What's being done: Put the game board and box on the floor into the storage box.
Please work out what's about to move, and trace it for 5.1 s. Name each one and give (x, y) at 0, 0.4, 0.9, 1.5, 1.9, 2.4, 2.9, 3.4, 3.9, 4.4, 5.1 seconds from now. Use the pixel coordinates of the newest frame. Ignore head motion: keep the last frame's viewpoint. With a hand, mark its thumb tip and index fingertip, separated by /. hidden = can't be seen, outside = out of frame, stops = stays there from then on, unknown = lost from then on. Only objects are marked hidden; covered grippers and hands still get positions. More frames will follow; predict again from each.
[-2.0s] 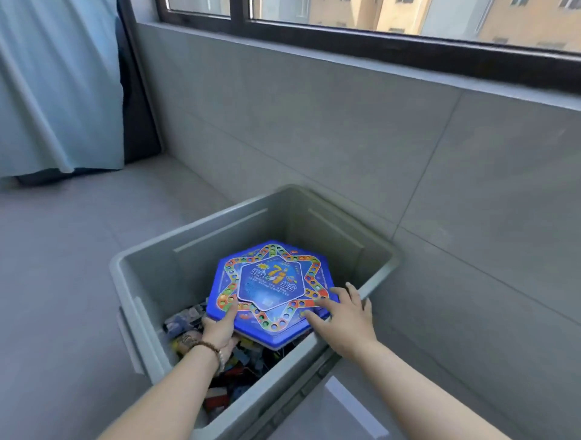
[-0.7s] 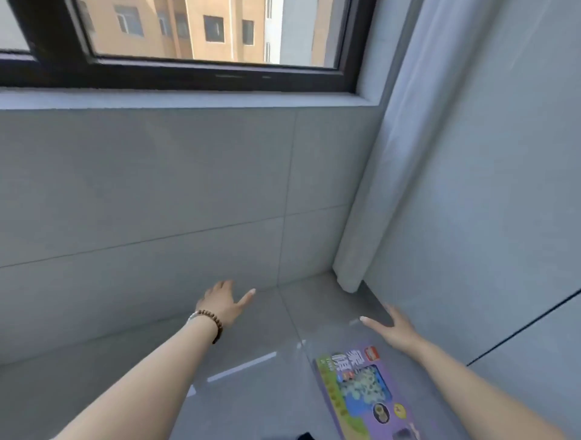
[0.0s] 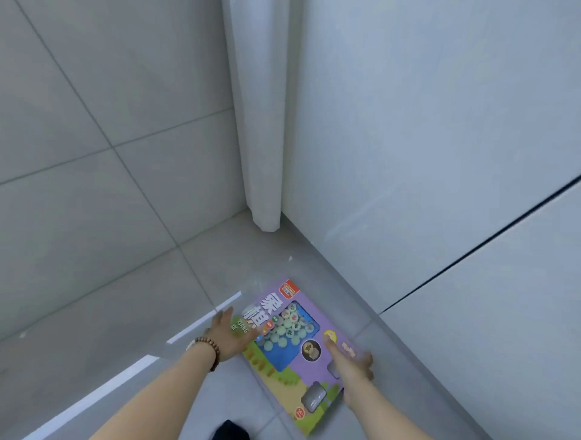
purple chess game box: (296, 352) (280, 314) (121, 283) hidden hidden hidden (93, 391) stops
left hand: (263, 327)/(229, 306) (243, 309)/(223, 321) (61, 280)/(74, 310) unknown
right hand: (321, 339)/(351, 349) (304, 319)/(324, 317) (197, 269)/(229, 242) unknown

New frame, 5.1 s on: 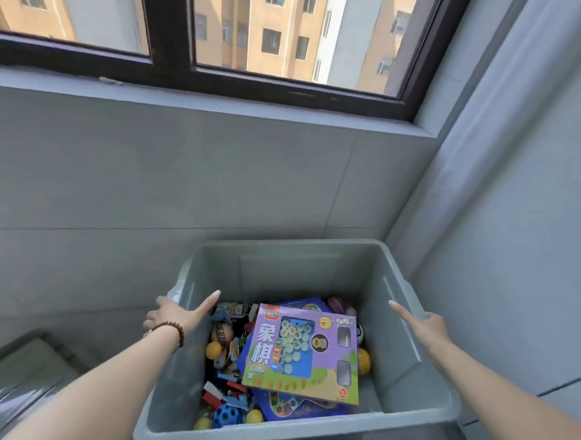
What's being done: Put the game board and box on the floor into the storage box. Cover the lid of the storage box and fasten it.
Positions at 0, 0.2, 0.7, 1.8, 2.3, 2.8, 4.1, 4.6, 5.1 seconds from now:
green plastic storage box: (296, 343) (293, 342) (292, 344) (238, 345) stops
green ribbed plastic lid: (36, 377) (36, 377) (36, 377) outside outside outside (335, 331) (304, 319) (300, 340)
left hand: (217, 292)/(163, 306) (227, 291)/(174, 301) (221, 290)/(175, 292) outside outside outside (224, 201)/(159, 203) (244, 236)/(193, 230) (196, 323)/(176, 341)
right hand: (389, 304)/(405, 323) (386, 309)/(410, 328) (377, 315)/(402, 326) (44, 426)/(108, 382) (47, 423)/(114, 384) (20, 343)/(63, 329) (494, 215)/(507, 239) (403, 241)/(400, 258) (409, 342)/(411, 348)

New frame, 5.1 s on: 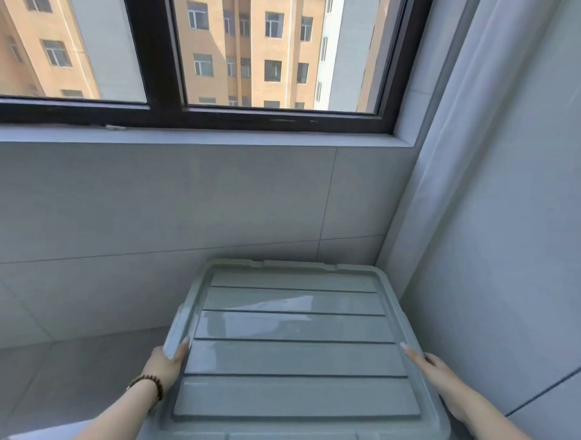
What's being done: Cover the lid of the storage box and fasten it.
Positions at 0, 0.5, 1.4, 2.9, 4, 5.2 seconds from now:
green ribbed plastic lid: (295, 349) (296, 341) (280, 373) (286, 424) stops
left hand: (194, 336)/(177, 356) (190, 329)/(175, 345) (273, 333)/(250, 310) (349, 365)/(328, 328) (226, 391)/(205, 349) (140, 410)/(144, 381)
right hand: (398, 344)/(408, 353) (384, 337)/(394, 338) (393, 366)/(417, 377) (391, 339)/(400, 337) (396, 392)/(415, 365) (132, 360)/(184, 332)

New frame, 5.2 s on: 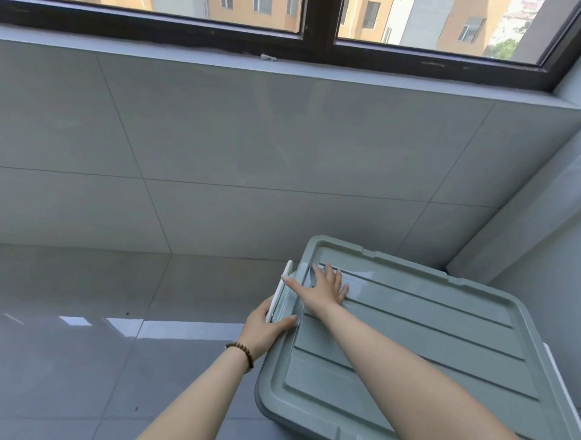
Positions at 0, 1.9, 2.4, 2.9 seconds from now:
green plastic storage box: (399, 381) (417, 372) (479, 293) (463, 280)
green ribbed plastic lid: (413, 349) (404, 351) (456, 282) (449, 278)
left hand: (296, 316)/(291, 296) (313, 270)/(275, 293) unknown
right hand: (282, 277)/(311, 264) (514, 365)/(529, 375) (562, 262)/(567, 275) (523, 260)/(525, 265)

